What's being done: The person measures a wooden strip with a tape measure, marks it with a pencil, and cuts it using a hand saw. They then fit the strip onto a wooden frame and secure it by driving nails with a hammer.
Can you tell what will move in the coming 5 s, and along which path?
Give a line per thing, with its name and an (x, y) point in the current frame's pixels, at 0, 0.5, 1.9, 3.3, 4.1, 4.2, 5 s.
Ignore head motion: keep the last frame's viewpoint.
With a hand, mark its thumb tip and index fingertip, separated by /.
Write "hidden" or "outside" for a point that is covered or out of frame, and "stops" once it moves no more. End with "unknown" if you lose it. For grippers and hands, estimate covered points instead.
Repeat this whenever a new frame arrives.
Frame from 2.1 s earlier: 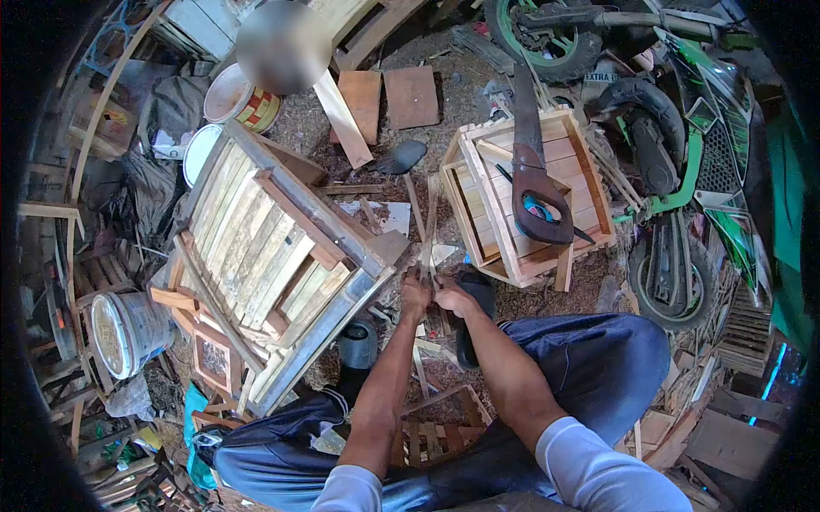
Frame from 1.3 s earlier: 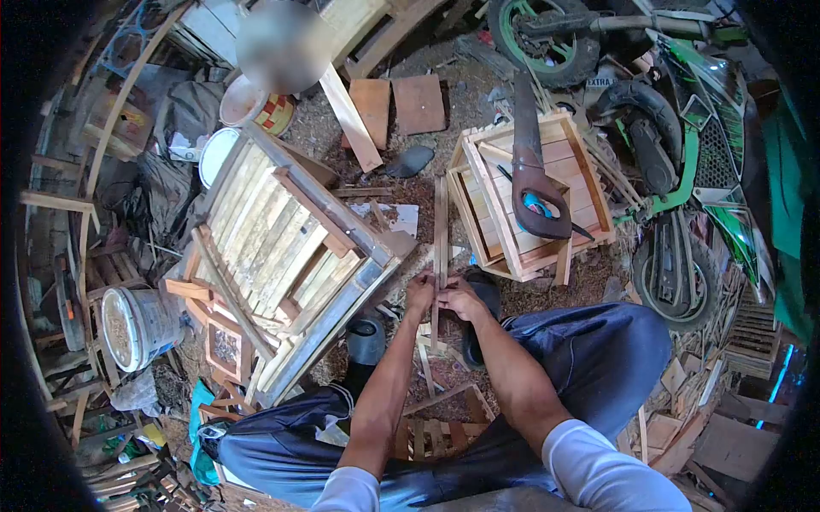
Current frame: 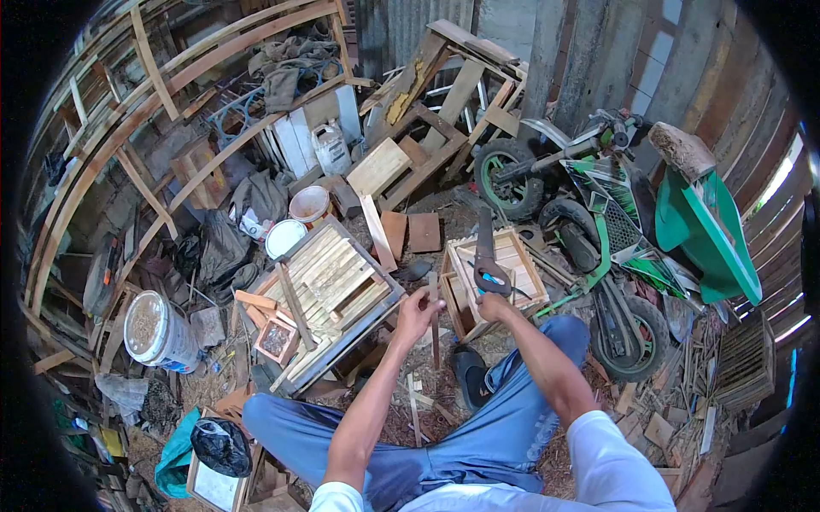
long thin wooden strip: (434, 320) (432, 319) (428, 342) (378, 361) (373, 368) (365, 361) (367, 347)
hand saw with brown handle: (487, 256) (490, 241) (509, 263) stops
pink and blue tape measure: (489, 279) (489, 279) (489, 279) (395, 325) (382, 335) (395, 332) (400, 350)
left hand: (440, 304)/(438, 291) (428, 297)/(434, 299) (430, 318)/(430, 318) (353, 330)/(356, 326) (360, 333)/(363, 331) (343, 328)/(348, 325) (346, 327)/(353, 322)
right hand: (479, 309)/(474, 301) (490, 295)/(498, 277) (519, 304)/(519, 296) (385, 316)/(383, 312) (377, 342)/(372, 320) (389, 338)/(387, 322) (389, 340)/(389, 341)

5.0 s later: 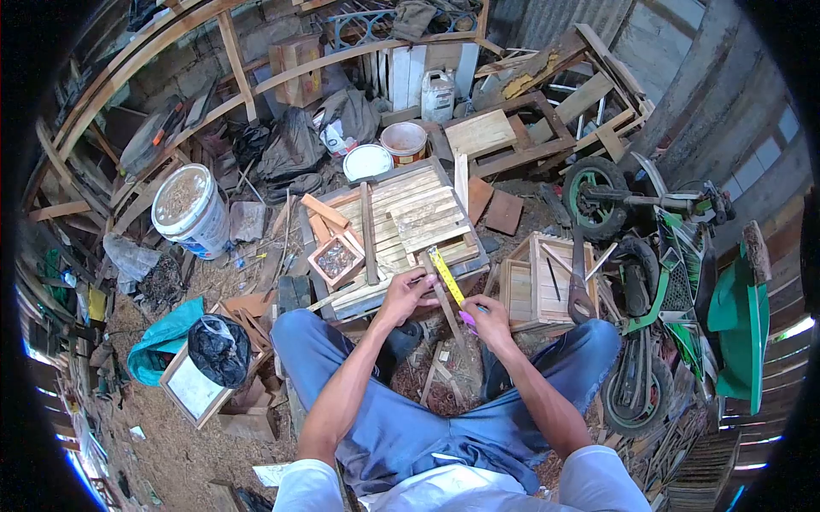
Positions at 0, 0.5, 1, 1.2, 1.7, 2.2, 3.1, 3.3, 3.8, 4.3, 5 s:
long thin wooden strip: (445, 305) (447, 307) (445, 310) (447, 311) (443, 295) (456, 289) (461, 291) (450, 291) (460, 309) (452, 302) (446, 301)
pink and blue tape measure: (469, 319) (463, 321) (462, 318) (460, 318) (463, 311) (467, 315) (457, 313) (446, 314) (453, 332) (448, 322) (457, 312)
black pencil: (553, 279) (553, 279) (553, 279) (553, 279) (553, 279) (553, 279) (547, 279) (562, 267) (511, 296) (486, 301) (470, 297)
left hand: (433, 276)/(440, 274) (432, 276)/(438, 271) (433, 278)/(438, 272) (433, 278)/(439, 271) (424, 270)/(431, 266) (460, 295)/(460, 293) (463, 277)/(468, 283) (450, 281)/(455, 286) (463, 300)/(469, 299) (452, 292)/(460, 285) (451, 291)/(453, 289)
right hand: (464, 305)/(461, 305) (459, 308)/(458, 305) (457, 305)/(456, 303) (456, 306)/(456, 303) (452, 304)/(454, 296) (461, 298)/(460, 299) (557, 289)/(556, 290) (560, 282)/(562, 283) (487, 309)/(495, 310) (450, 322)/(472, 308) (453, 313)/(470, 313)

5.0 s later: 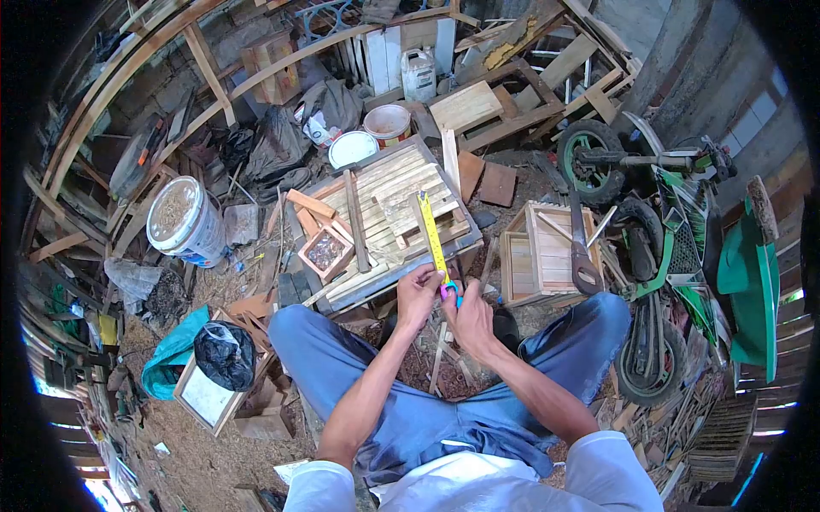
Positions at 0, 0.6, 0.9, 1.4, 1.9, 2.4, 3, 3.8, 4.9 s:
long thin wooden strip: (438, 282) (447, 287) (446, 285) (440, 283) (449, 296) (442, 292) (446, 297) stops
pink and blue tape measure: (451, 292) (460, 300) (459, 298) (460, 309) (462, 330) stops
black pencil: (461, 275) (482, 272) (479, 265) (483, 270) (492, 284) (498, 285) (492, 285) stops
left hand: (442, 271)/(445, 269) (447, 279)/(448, 276) (446, 277)/(446, 273) (434, 266)/(436, 263) (448, 286)/(450, 278) (443, 293)/(443, 283) (445, 291)/(445, 283) (445, 292)/(446, 287) (442, 288)/(449, 279)
right hand: (446, 294)/(464, 292) (453, 293)/(476, 286) (447, 297)/(472, 290) (457, 293)/(475, 289) (461, 309)/(474, 311) (465, 305)/(471, 309) (464, 308)/(475, 311) (462, 308)/(466, 312) (458, 311)/(471, 314)

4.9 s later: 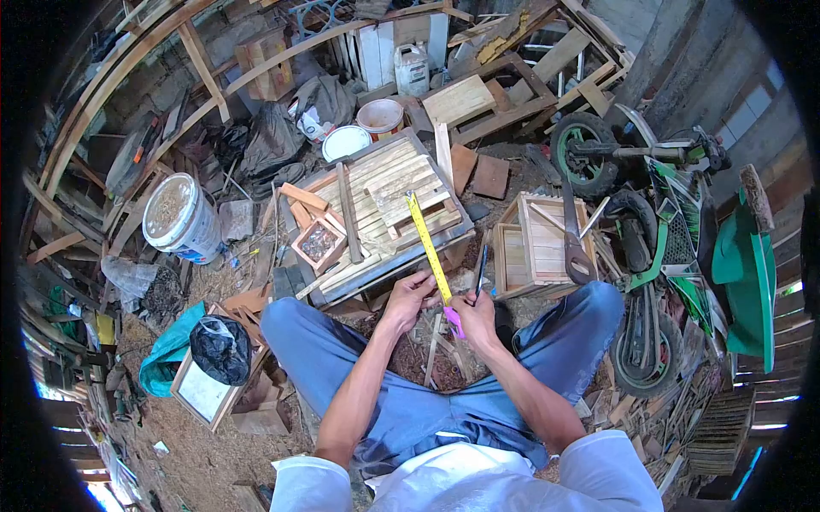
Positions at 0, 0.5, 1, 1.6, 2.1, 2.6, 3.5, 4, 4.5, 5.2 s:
long thin wooden strip: (442, 287) (442, 287) (442, 285) (441, 283) (439, 292) (459, 304) (455, 298) (459, 299) (459, 299) (449, 268)
pink and blue tape measure: (454, 320) (453, 320) (453, 318) (451, 309) (434, 333) (445, 351) (443, 348) (446, 351) (447, 350) (444, 328)
black pencil: (482, 273) (481, 273) (481, 271) (481, 271) (492, 259) (506, 185) (504, 171) (501, 175) (502, 167) (499, 286)
left hand: (433, 277)/(441, 268) (431, 275)/(438, 268) (434, 275)/(439, 267) (439, 277)/(440, 270) (440, 287)/(439, 279) (459, 310)/(461, 302) (457, 304)/(451, 304) (458, 310)/(451, 307) (461, 311)/(451, 311) (449, 278)/(442, 279)
right hand: (450, 300)/(463, 303) (450, 298)/(462, 301) (451, 297)/(463, 300) (450, 296)/(463, 296) (466, 274)/(477, 281) (467, 208)/(487, 210) (466, 197)/(485, 193) (460, 221)/(486, 206) (465, 215)/(487, 197) (474, 272)/(475, 268)

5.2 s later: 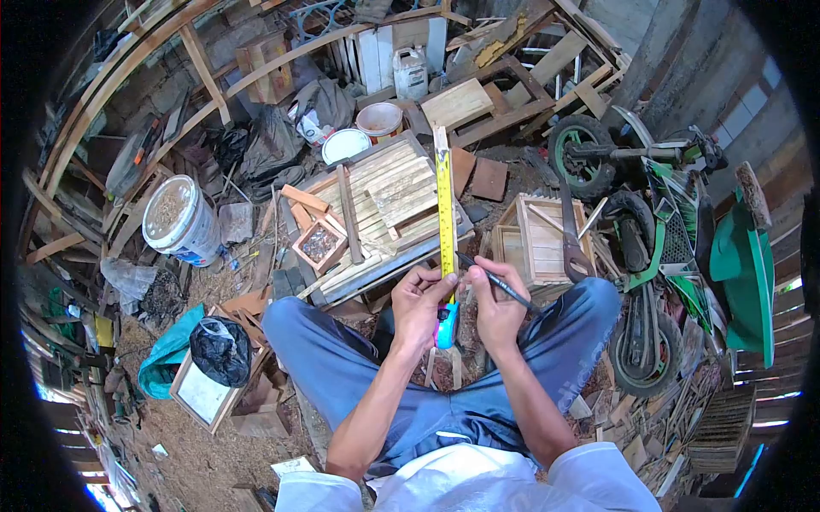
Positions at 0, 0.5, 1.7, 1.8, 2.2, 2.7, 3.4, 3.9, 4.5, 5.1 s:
long thin wooden strip: (450, 266) (444, 253) (440, 253) (440, 252) (432, 255) (444, 284) (483, 265) (491, 254) (490, 248) (434, 217)
hand saw with brown handle: (570, 236) (570, 236) (570, 236) (570, 236) (570, 236) (570, 236) (570, 236) (570, 236) (573, 230) (590, 208)
pink and blue tape measure: (446, 325) (448, 314) (444, 314) (444, 314) (441, 306) (452, 313) (532, 227) (540, 259) (550, 266) (550, 266)
black pencil: (500, 283) (491, 307) (484, 302) (485, 301) (478, 317) (466, 327) (507, 288) (524, 272) (546, 244) (546, 244)
left hand: (451, 276)/(443, 277) (448, 258)/(443, 260) (443, 258)/(436, 258) (444, 259)/(436, 259) (434, 249)/(426, 255) (445, 274)/(439, 277) (468, 284)/(469, 277) (485, 264)/(484, 257) (497, 243)/(494, 237) (435, 233)/(435, 221)
right hand: (475, 270)/(476, 265) (462, 275)/(475, 278) (458, 270)/(469, 272) (458, 271)/(469, 272) (453, 286)/(457, 269) (446, 319)/(458, 295) (532, 222)/(546, 214) (547, 243)/(552, 248) (564, 265)/(584, 258) (585, 222)/(588, 231)

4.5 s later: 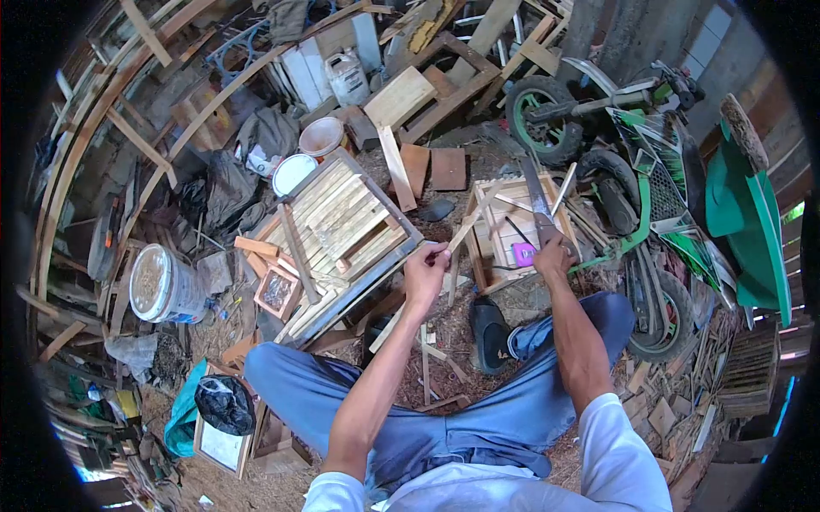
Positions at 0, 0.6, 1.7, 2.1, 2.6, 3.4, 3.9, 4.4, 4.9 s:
long thin wooden strip: (442, 260) (375, 240) (380, 242) (376, 235) (382, 235) (383, 233) (379, 237) stops
hand saw with brown handle: (541, 211) (551, 185) (461, 199) (431, 220) (425, 228) (418, 229) (406, 216) (402, 213) (408, 226)
left hand: (448, 253)/(445, 246) (381, 256)/(377, 245) (400, 231)/(395, 222) (396, 226)/(390, 224) (402, 223)/(393, 224) stops
right hand: (538, 252)/(560, 238) (549, 204)/(555, 211) (484, 258)/(482, 271) (459, 271)/(461, 283) (450, 272)/(454, 282) (443, 274)/(456, 297) (427, 257)/(442, 277) (424, 251)/(440, 273) (434, 268)/(451, 292)

